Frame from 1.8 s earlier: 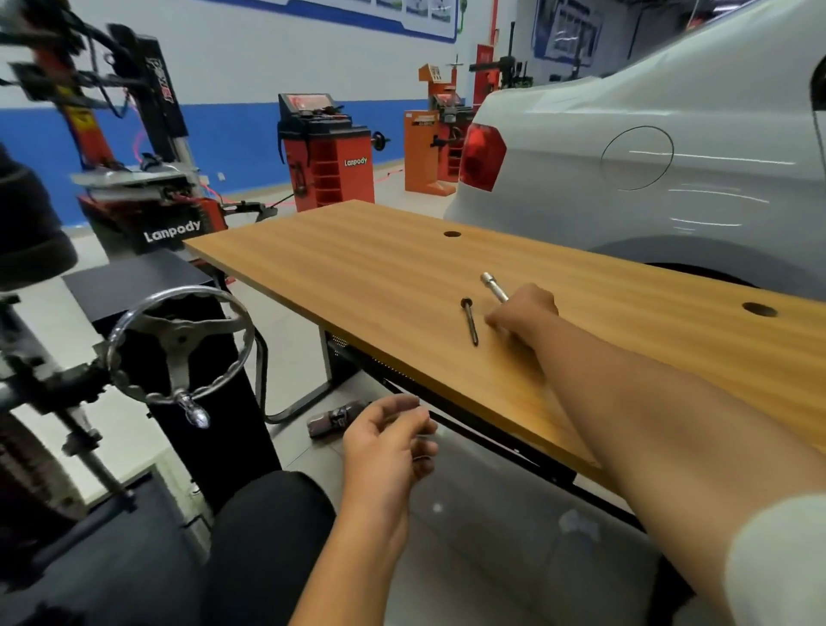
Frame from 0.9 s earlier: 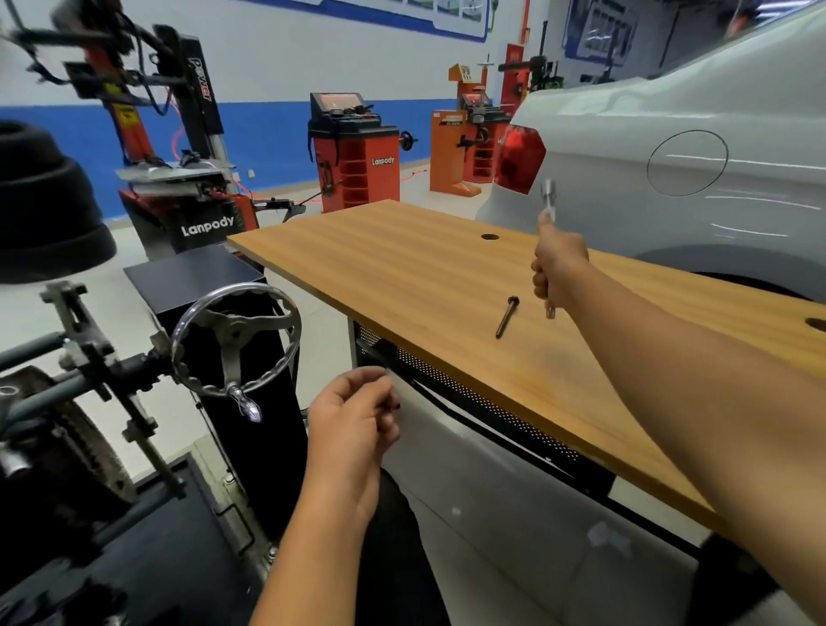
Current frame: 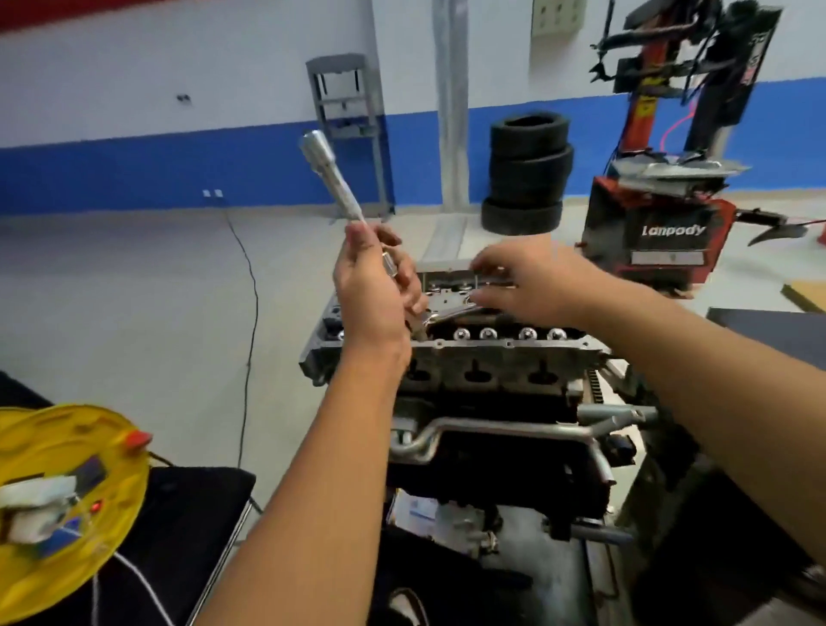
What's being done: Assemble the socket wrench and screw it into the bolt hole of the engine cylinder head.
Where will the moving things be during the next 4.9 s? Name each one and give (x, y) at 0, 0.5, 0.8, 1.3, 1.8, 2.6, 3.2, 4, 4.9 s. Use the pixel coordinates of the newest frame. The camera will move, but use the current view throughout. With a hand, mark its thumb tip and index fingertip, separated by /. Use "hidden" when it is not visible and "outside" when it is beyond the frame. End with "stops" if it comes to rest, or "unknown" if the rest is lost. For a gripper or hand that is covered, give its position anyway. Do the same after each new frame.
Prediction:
chrome socket extension bar with bit: (363, 226) (371, 197) (418, 234) (414, 259) (428, 261) (441, 262) (437, 266) (439, 262) (443, 264)
red-handled ratchet wrench: (497, 301) (544, 245) (619, 237) (580, 305) (563, 277) (532, 177) (562, 202) (530, 159) (558, 231)
left hand: (352, 221)/(398, 246) (381, 192)/(402, 198) (429, 232)/(443, 236) (423, 254)/(433, 257) (440, 258)/(449, 271) (451, 267)/(460, 280) (449, 263)/(458, 282) (448, 263)/(459, 277) (458, 267)/(461, 277)
right hand: (471, 294)/(473, 275) (525, 241)/(546, 247) (615, 185)/(602, 209) (552, 206)/(543, 231) (516, 178)/(518, 219) (417, 160)/(456, 185) (433, 154)/(451, 190) (418, 155)/(456, 184) (435, 153)/(455, 189)

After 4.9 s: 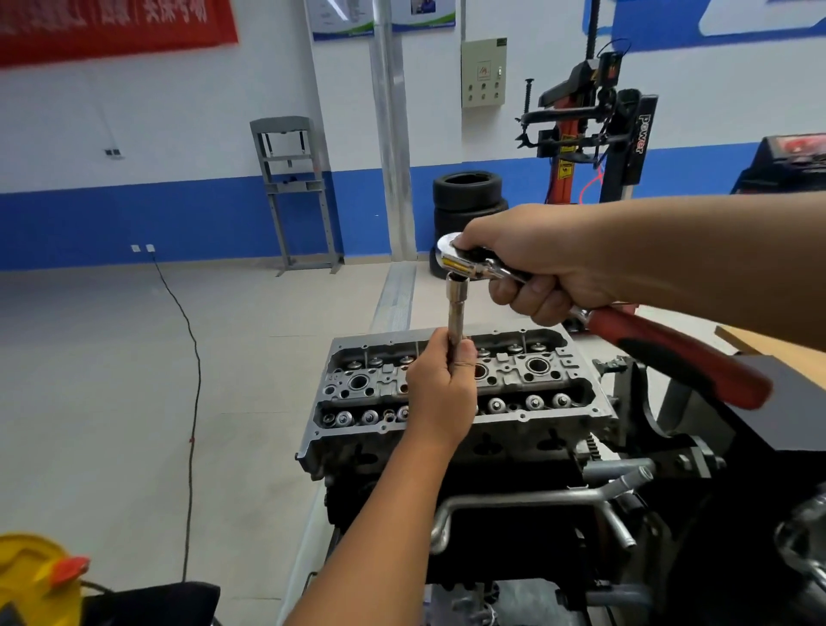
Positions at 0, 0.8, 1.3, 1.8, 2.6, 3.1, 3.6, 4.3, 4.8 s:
chrome socket extension bar with bit: (454, 341) (456, 339) (455, 321) (452, 324) (435, 339) (434, 339) (433, 335) (439, 336) (441, 332)
red-handled ratchet wrench: (587, 316) (589, 292) (602, 250) (587, 249) (484, 230) (561, 245) (574, 322) (537, 370) (537, 370)
left hand: (469, 343)/(474, 353) (476, 302)/(477, 322) (484, 271)/(493, 290) (468, 271)/(482, 290) (456, 283)/(461, 299) (453, 289)/(450, 308) (441, 285)/(442, 307) (460, 344)/(453, 337) (444, 355)/(454, 340)
right hand: (455, 241)/(481, 277) (451, 253)/(466, 295) (444, 276)/(497, 265) (446, 272)/(492, 256) (421, 276)/(427, 245) (450, 266)/(410, 243) (480, 329)/(467, 299) (454, 323)/(452, 320) (430, 293)/(416, 317)

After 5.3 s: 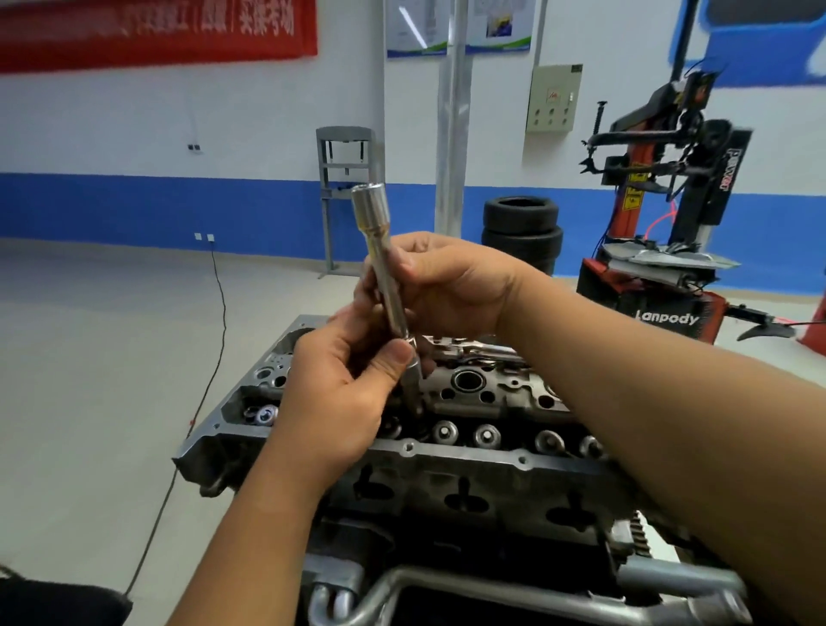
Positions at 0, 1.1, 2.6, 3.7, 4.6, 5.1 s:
chrome socket extension bar with bit: (394, 307) (411, 304) (400, 300) (396, 294) (397, 302) (415, 296)
left hand: (408, 339)/(415, 295) (422, 337)/(417, 307) (418, 324)/(418, 311) (412, 314)/(417, 293) (424, 346)/(405, 322) (418, 352)/(415, 318)
right hand: (360, 265)/(351, 288) (407, 275)/(386, 287) (396, 261)/(366, 298) (372, 273)/(352, 300) (391, 281)/(383, 310) (401, 293)/(406, 311)

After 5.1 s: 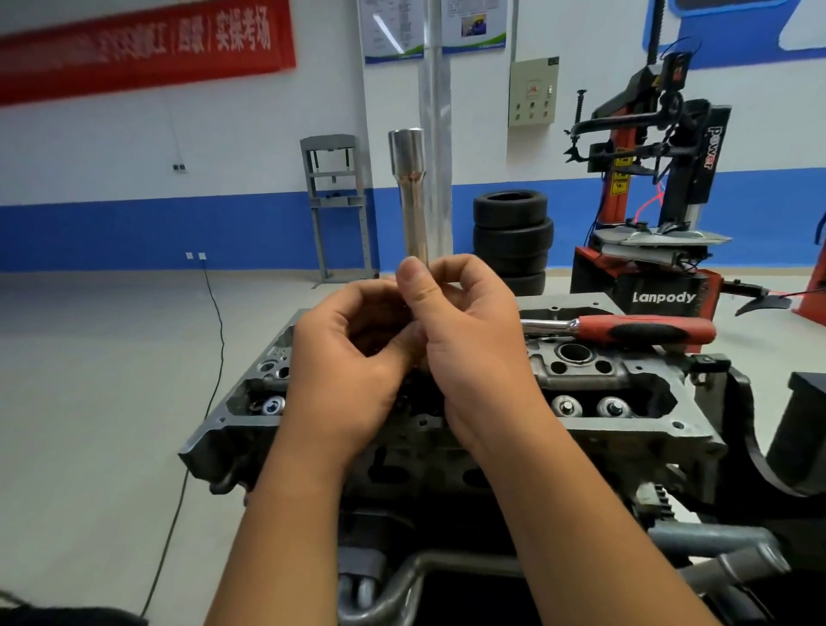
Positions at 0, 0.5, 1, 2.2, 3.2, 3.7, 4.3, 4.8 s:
chrome socket extension bar with bit: (417, 268) (414, 266) (414, 263) (411, 259) (412, 254) (410, 252) (397, 254) (400, 254)
left hand: (425, 327)/(419, 291) (432, 321)/(432, 286) (426, 310)/(425, 282) (422, 309)/(419, 286) (424, 311)/(422, 283) (411, 312)/(431, 290) (409, 310)/(424, 276) (403, 305)/(424, 264)
right hand: (403, 265)/(409, 285) (397, 266)/(405, 290) (398, 261)/(403, 284) (390, 248)/(392, 280) (398, 251)/(390, 280) (396, 259)/(398, 277) (392, 254)/(397, 270) (418, 247)/(388, 283)

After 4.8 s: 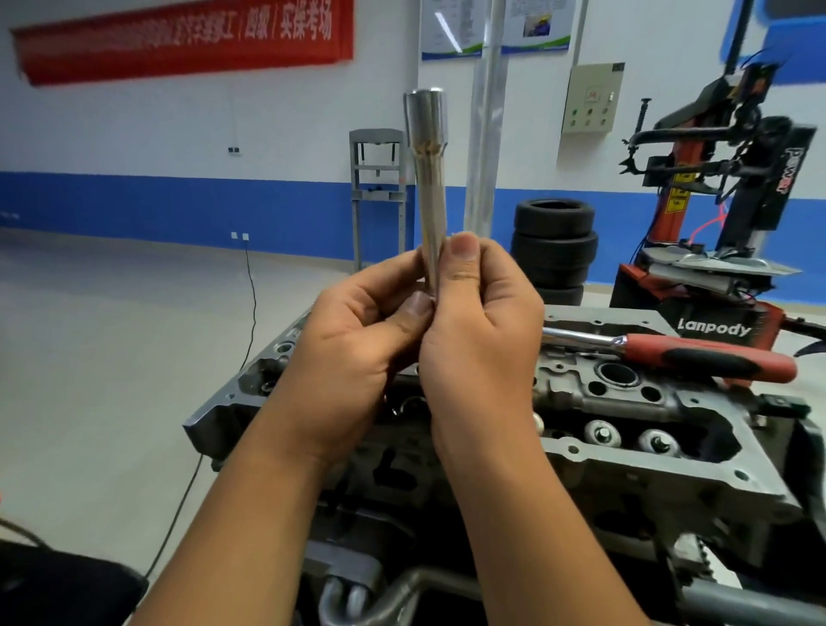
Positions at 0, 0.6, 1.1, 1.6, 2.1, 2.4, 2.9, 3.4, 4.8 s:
chrome socket extension bar with bit: (434, 240) (432, 239) (431, 242) (451, 238) (450, 242) (460, 244) (457, 239) (444, 240) (461, 242)
left hand: (430, 297)/(459, 254) (448, 310)/(460, 273) (451, 301)/(450, 268) (456, 313)/(452, 285) (453, 307)/(462, 281) (458, 318)/(458, 285) (454, 317)/(458, 281) (453, 312)/(478, 289) (453, 315)/(460, 290)
right hand: (455, 234)/(417, 270) (426, 231)/(413, 259) (412, 241)/(416, 254) (448, 235)/(429, 262) (433, 243)/(427, 257) (432, 239)/(438, 258) (452, 235)/(439, 257) (435, 241)/(430, 263) (428, 242)/(432, 265)

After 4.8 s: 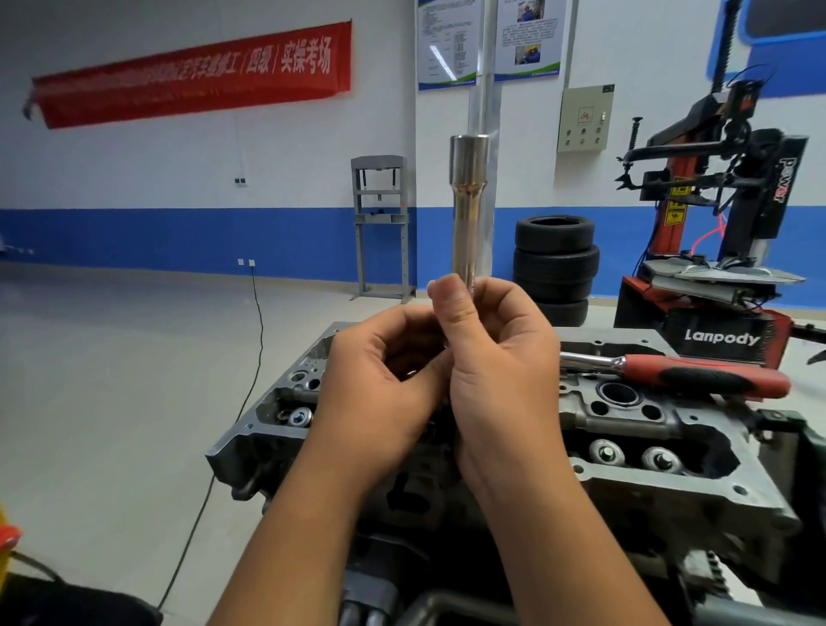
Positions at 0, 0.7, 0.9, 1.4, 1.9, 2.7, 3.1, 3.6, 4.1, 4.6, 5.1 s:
chrome socket extension bar with bit: (463, 278) (443, 275) (453, 276) (441, 273) (447, 271) (434, 272) (439, 264) (437, 268) (446, 269) (457, 266) (468, 269)
left hand: (459, 345)/(465, 321) (458, 347)/(462, 320) (461, 350)/(469, 317) (456, 341)/(470, 320) (451, 348)/(460, 311) (454, 342)/(470, 320) (442, 333)/(465, 315) (445, 330)/(461, 316) (455, 343)/(455, 320) (462, 350)/(458, 316) (465, 350)/(466, 320)
right hand: (434, 280)/(437, 300) (424, 282)/(428, 298) (441, 281)/(430, 299) (443, 283)/(428, 302) (441, 287)/(428, 299) (440, 280)/(416, 303) (436, 272)/(422, 297) (450, 267)/(413, 293) (433, 271)/(428, 288) (442, 275)/(439, 286) (437, 272)/(446, 290)

